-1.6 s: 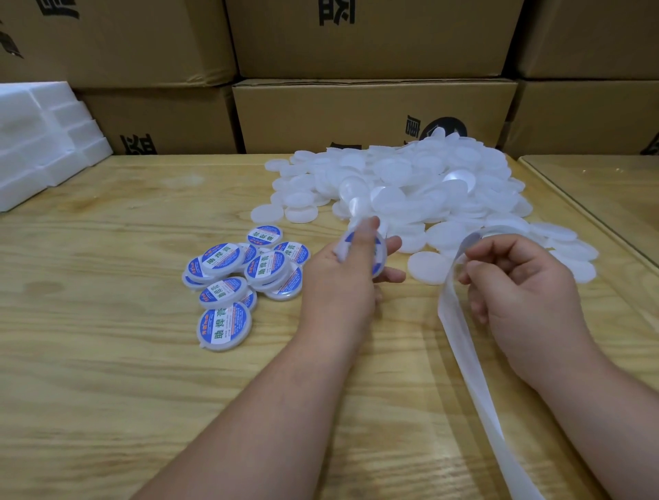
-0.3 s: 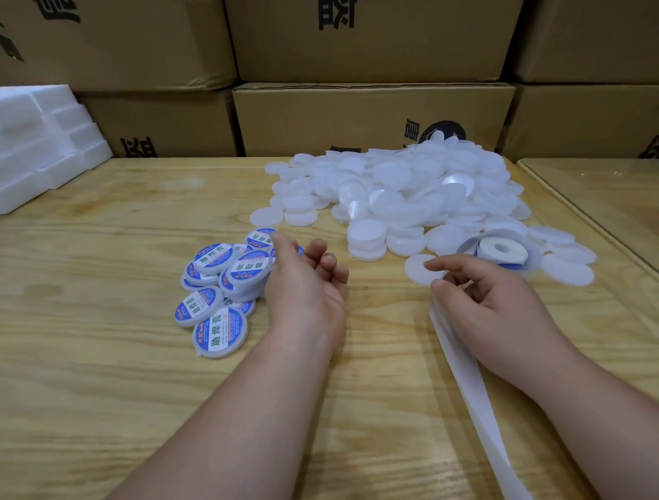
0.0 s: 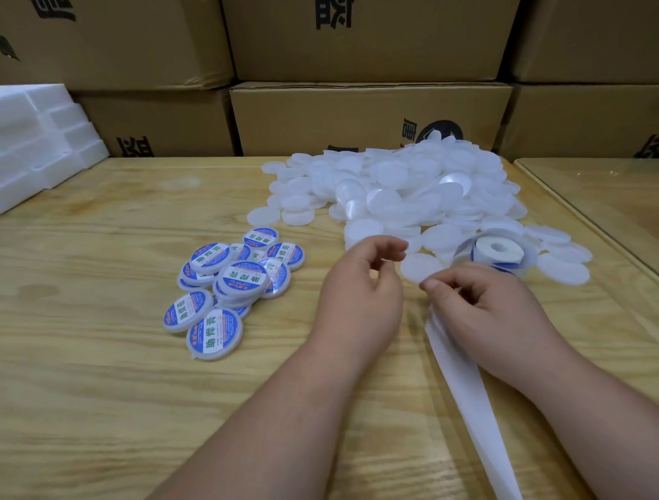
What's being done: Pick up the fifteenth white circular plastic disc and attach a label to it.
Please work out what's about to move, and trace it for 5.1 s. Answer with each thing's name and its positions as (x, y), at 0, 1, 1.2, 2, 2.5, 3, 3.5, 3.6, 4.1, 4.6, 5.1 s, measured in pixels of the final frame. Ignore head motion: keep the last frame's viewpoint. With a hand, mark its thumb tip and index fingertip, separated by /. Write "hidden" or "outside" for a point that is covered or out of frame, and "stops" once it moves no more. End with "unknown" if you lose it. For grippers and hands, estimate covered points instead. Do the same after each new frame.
white plastic disc: (420, 268) (411, 300) (407, 294) (395, 276) (390, 273) (388, 273) (390, 274) (378, 268) stops
label roll with white backing strip: (498, 252) (498, 247) (498, 248) (490, 251) (487, 250) (479, 245) (479, 244) (479, 243) (474, 238) stops
left hand: (386, 263)/(405, 245) (428, 299)/(418, 271) (425, 302)/(426, 264) (426, 281)/(420, 266) (414, 272)/(413, 264) (412, 268)/(414, 260) (408, 272)/(419, 264) (396, 267)/(409, 258) (389, 267)/(408, 256) (396, 263)/(414, 260) (404, 256)/(416, 246)
right hand: (428, 280)/(420, 293) (447, 275)/(456, 245) (448, 275)/(441, 262) (419, 293)/(414, 285) (443, 302)/(416, 271) (424, 274)/(435, 259) (448, 296)/(430, 257) (453, 297)/(431, 258) (459, 275)/(454, 252) (447, 281)/(439, 264) (436, 277)/(442, 264)

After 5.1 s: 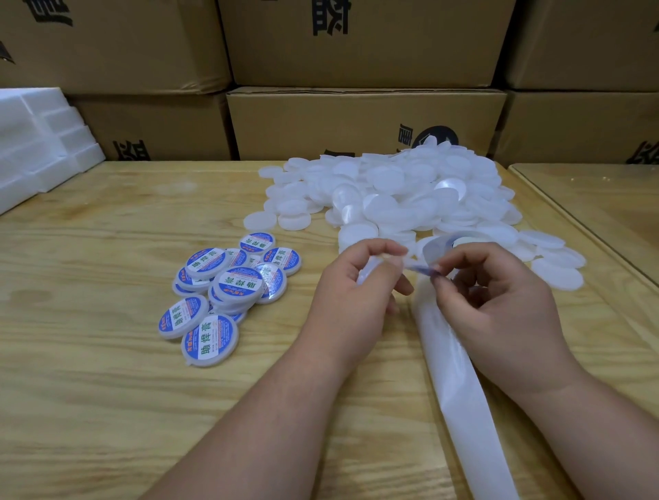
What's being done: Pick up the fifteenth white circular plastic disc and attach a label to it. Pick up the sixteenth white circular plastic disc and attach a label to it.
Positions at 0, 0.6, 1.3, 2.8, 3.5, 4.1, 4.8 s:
white plastic disc: (370, 270) (379, 272) (395, 282) (356, 250) (290, 247) (258, 263) (301, 251)
round blue and white label: (418, 267) (432, 258) (401, 284) (356, 250) (290, 246) (258, 261) (301, 250)
left hand: (399, 262)/(411, 252) (372, 239)/(401, 241) (397, 278)/(424, 260) (370, 230)/(386, 238) (322, 242)/(325, 240) (274, 223)/(316, 222) (401, 271)/(363, 212)
right hand: (431, 282)/(438, 270) (450, 262)/(463, 241) (423, 285)/(432, 255) (444, 269)/(442, 257) (445, 271)/(440, 264) (446, 273)/(440, 269) (445, 269)/(456, 298)

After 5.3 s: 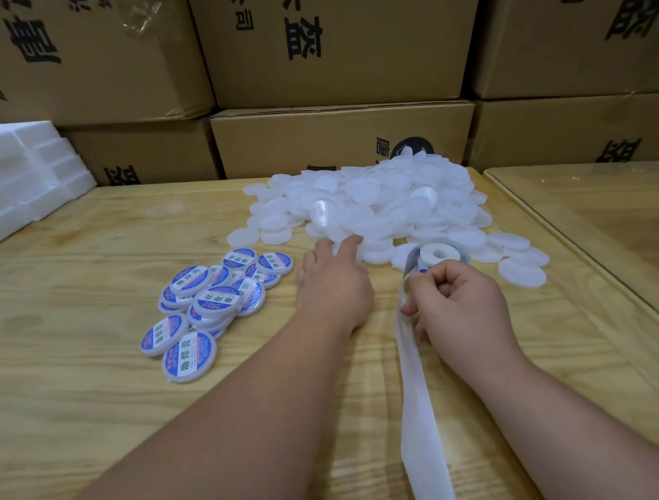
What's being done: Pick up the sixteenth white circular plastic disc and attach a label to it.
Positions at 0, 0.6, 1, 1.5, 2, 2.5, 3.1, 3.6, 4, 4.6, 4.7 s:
white plastic disc: (345, 250) (370, 287) (378, 282) (371, 269) (382, 281) (396, 298) (410, 316) (394, 292) (377, 283) (352, 272) (344, 268)
label roll with white backing strip: (440, 257) (436, 258) (432, 258) (435, 250) (432, 244) (437, 248) (496, 260) (491, 264) stops
round blue and white label: hidden hidden hidden hidden hidden hidden hidden (411, 268) (393, 262) (377, 267) (372, 269)
left hand: (357, 263)/(354, 233) (382, 301)/(383, 264) (396, 287)/(385, 252) (379, 265)/(378, 245) (383, 295)/(413, 258) (416, 301)/(425, 296) (425, 316)/(439, 312) (408, 292)/(419, 259) (401, 279)/(397, 248) (359, 268)/(372, 259) (353, 265)/(365, 254)
right hand: (416, 278)/(418, 297) (396, 267)/(417, 306) (396, 267)/(389, 270) (399, 288)/(410, 280) (409, 292)/(410, 271) (438, 268)/(437, 254) (444, 263)/(436, 264) (418, 281)/(416, 294) (398, 287)/(396, 289) (424, 296)/(404, 265) (423, 295)/(404, 272)

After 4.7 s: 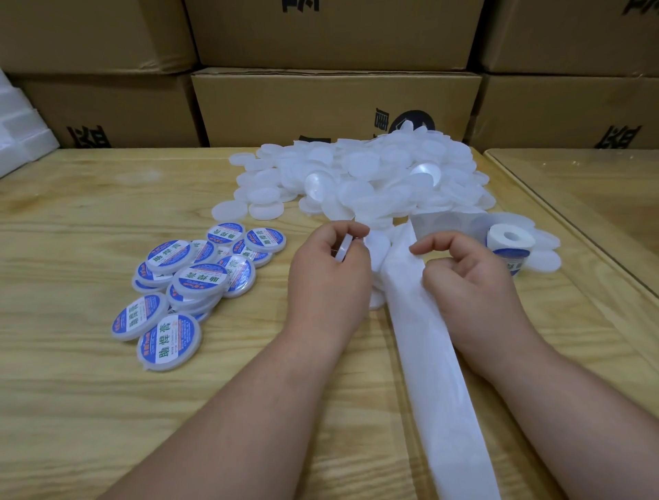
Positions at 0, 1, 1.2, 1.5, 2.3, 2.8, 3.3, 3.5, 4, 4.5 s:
white plastic disc: (344, 247) (351, 250) (351, 250) (350, 255) (368, 251) (369, 253) (371, 253) (368, 250) (348, 238) (289, 216)
round blue and white label: (376, 249) (393, 257) (393, 264) (400, 244) (375, 256) (380, 256) (374, 254) (368, 250) (348, 238) (289, 216)
left hand: (354, 244)/(369, 232) (365, 249)/(384, 239) (368, 247)/(386, 240) (353, 240)/(357, 221) (362, 252)/(384, 226) (381, 239)/(394, 229) (385, 229)/(396, 225) (388, 238)/(392, 222) (377, 226)/(369, 209) (299, 203)/(317, 212)
right hand: (433, 279)/(411, 253) (413, 267)/(414, 246) (411, 263)/(415, 248) (414, 256)/(424, 239) (395, 263)/(410, 238) (397, 262)/(412, 239) (397, 262)/(408, 243) (399, 258)/(411, 241) (419, 245)/(426, 243) (429, 248)/(429, 243)

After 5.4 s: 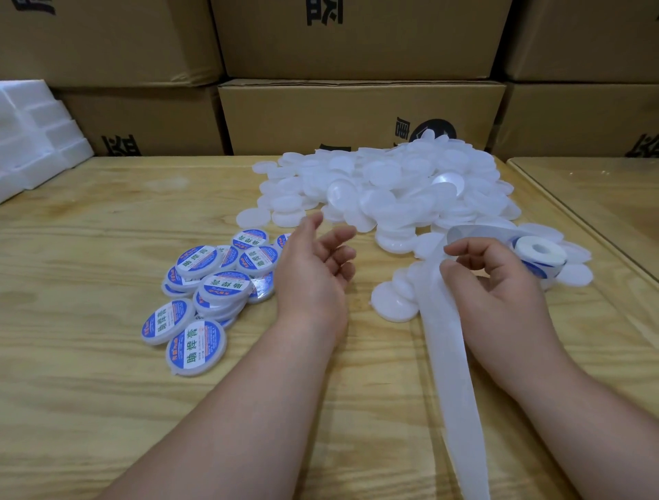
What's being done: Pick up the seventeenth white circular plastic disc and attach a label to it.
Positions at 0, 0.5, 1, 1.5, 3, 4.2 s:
white plastic disc: (420, 274) (424, 283) (434, 292) (423, 290) (399, 276) (380, 265)
label roll with white backing strip: (540, 257) (541, 255) (542, 254) (542, 252) (532, 256) (522, 255)
round blue and white label: hidden hidden (482, 249) (490, 242) (440, 270) (428, 249)
left hand: (314, 219)/(327, 216) (426, 295)/(466, 262) (452, 301)/(473, 278) (430, 298)/(437, 272) (428, 264)/(437, 262) (402, 249)/(419, 247)
right hand: (445, 259)/(446, 252) (469, 255)/(460, 253) (472, 266)/(472, 271) (482, 251)/(478, 271) (437, 282)/(434, 272) (444, 271)/(450, 254)

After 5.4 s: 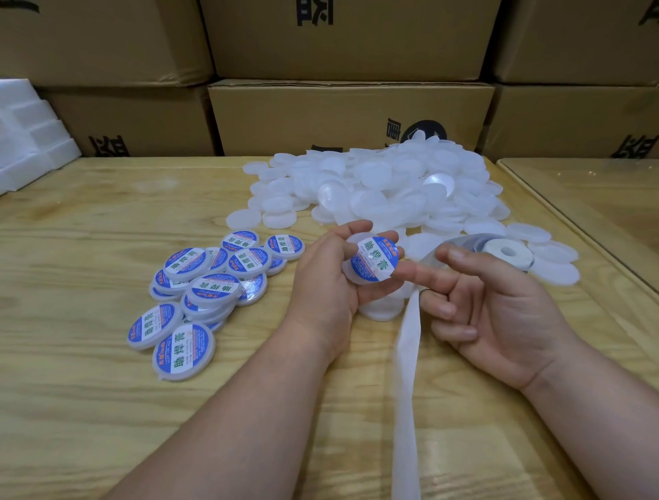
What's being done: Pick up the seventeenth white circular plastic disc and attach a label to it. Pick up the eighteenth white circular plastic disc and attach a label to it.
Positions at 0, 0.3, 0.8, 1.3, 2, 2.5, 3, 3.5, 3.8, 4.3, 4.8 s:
white plastic disc: (366, 259) (370, 258) (367, 258) (365, 256) (325, 235) (273, 249) (300, 251) (329, 253) stops
white plastic disc: (394, 282) (394, 282) (394, 282) (394, 282) (394, 282) (394, 282) (394, 282) (410, 282) (413, 285) (429, 293) hidden
label roll with white backing strip: (507, 256) (507, 256) (507, 256) (507, 256) (492, 247) (511, 254) (512, 254) (506, 254) (506, 254) (505, 250) (514, 245)
round blue and white label: (375, 259) (375, 258) (376, 259) (368, 256) (325, 235) (273, 248) (300, 250) (329, 252) stops
left hand: (352, 252)/(371, 228) (361, 235)/(373, 226) (369, 224)/(374, 227) (371, 257)/(375, 228) (319, 219)/(320, 205) (292, 250)/(237, 229) (270, 248)/(218, 246) (413, 291)/(435, 250) (441, 282)/(437, 264) (441, 294)/(458, 269) (467, 323)/(478, 309)
right hand: (446, 254)/(453, 260) (445, 253)/(445, 264) (446, 251)/(442, 267) (446, 254)/(439, 260) (482, 256)/(483, 261) (445, 265)/(444, 248) (445, 266)/(446, 249) (442, 259)/(431, 247) (458, 260)/(436, 266) (474, 260)/(456, 268) (458, 253)/(478, 292)

